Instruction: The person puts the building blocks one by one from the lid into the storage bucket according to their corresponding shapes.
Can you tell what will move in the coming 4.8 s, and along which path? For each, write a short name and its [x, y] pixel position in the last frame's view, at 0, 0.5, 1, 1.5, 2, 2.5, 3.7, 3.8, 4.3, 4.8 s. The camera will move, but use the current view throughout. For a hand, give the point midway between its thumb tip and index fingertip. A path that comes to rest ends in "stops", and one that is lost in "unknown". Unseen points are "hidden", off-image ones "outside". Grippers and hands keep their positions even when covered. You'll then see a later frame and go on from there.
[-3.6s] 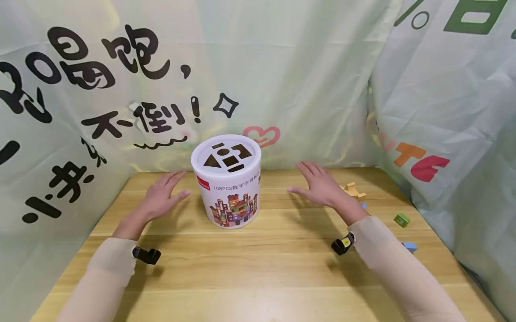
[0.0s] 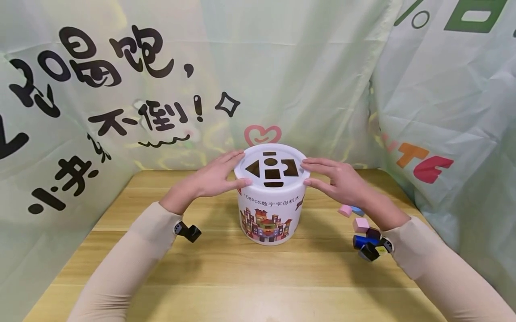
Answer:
pink cube block: [361, 224] [361, 224] [361, 224] [361, 224] [360, 225] [356, 218] [322, 165] [316, 164] [291, 162] [275, 166]
right hand: [309, 174] [329, 176] [351, 193] [363, 215] [366, 225] [362, 218] [329, 164] [323, 163] [297, 161] [279, 165]

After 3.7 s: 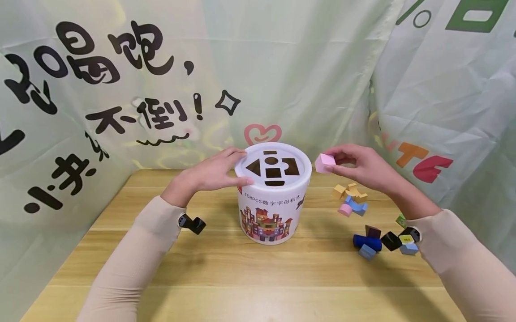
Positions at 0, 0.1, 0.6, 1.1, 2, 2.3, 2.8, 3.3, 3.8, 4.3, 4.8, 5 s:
pink cube block: [325, 164] [319, 162] [293, 160] [278, 164] [275, 171] hidden hidden hidden hidden hidden hidden hidden
right hand: [330, 163] [325, 162] [298, 159] [280, 163] [277, 172] [278, 172] [292, 166] [318, 170] [341, 195] [360, 217] [365, 238] [363, 240]

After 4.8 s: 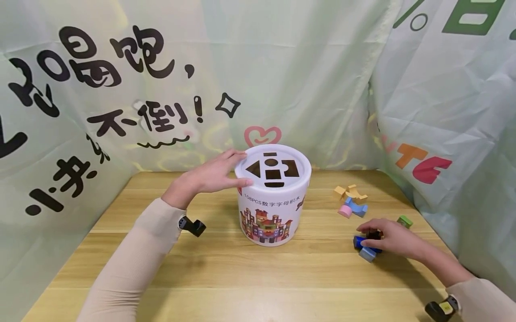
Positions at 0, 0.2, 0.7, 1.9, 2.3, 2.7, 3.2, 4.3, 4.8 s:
dark blue cylinder block: [363, 243] [362, 243] [362, 239] [357, 223] [353, 211] [347, 191] [330, 165] [285, 143] [271, 148]
right hand: [365, 239] [363, 241] [358, 243] [361, 220] [358, 207] [352, 186] [335, 159] [287, 137] [273, 141]

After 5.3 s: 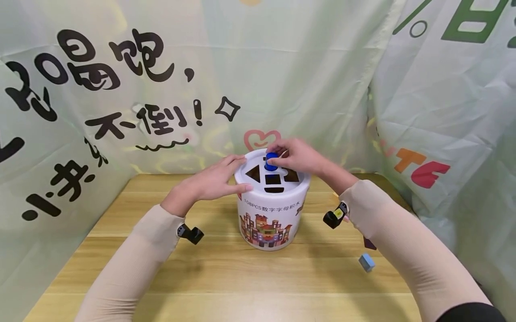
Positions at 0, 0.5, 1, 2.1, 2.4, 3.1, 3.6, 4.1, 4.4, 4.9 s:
yellow cube block: [339, 195] [339, 195] [339, 195] [339, 195] [339, 195] [339, 195] [338, 194] [338, 191] [339, 185] [338, 174]
right hand: [271, 158] [270, 163] [273, 160] [328, 167] [334, 172] [341, 189] [340, 194] [342, 190] [343, 184] [341, 173]

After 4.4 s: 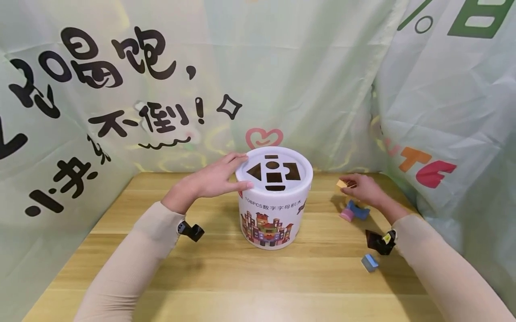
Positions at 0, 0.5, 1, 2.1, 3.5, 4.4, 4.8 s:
yellow cube block: [342, 184] [340, 172] [330, 163] [289, 161] [275, 174] hidden hidden
right hand: [345, 184] [344, 172] [335, 160] [294, 158] [277, 174] [279, 173] [289, 170]

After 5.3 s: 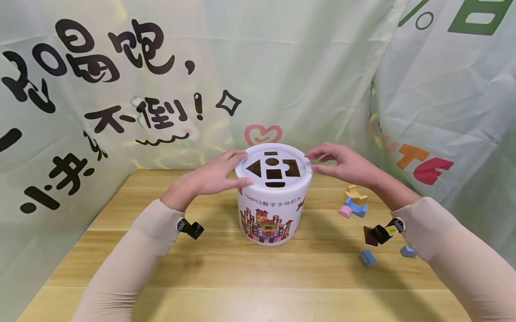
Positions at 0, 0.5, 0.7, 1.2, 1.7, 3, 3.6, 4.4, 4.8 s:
small pink rounded block: [345, 211] [345, 211] [345, 211] [345, 211] [345, 212] [345, 212] [343, 213] [337, 187] [331, 175]
right hand: [313, 164] [336, 173] [342, 180] [348, 199] [351, 207] [348, 212] [347, 212] [342, 187] [335, 174]

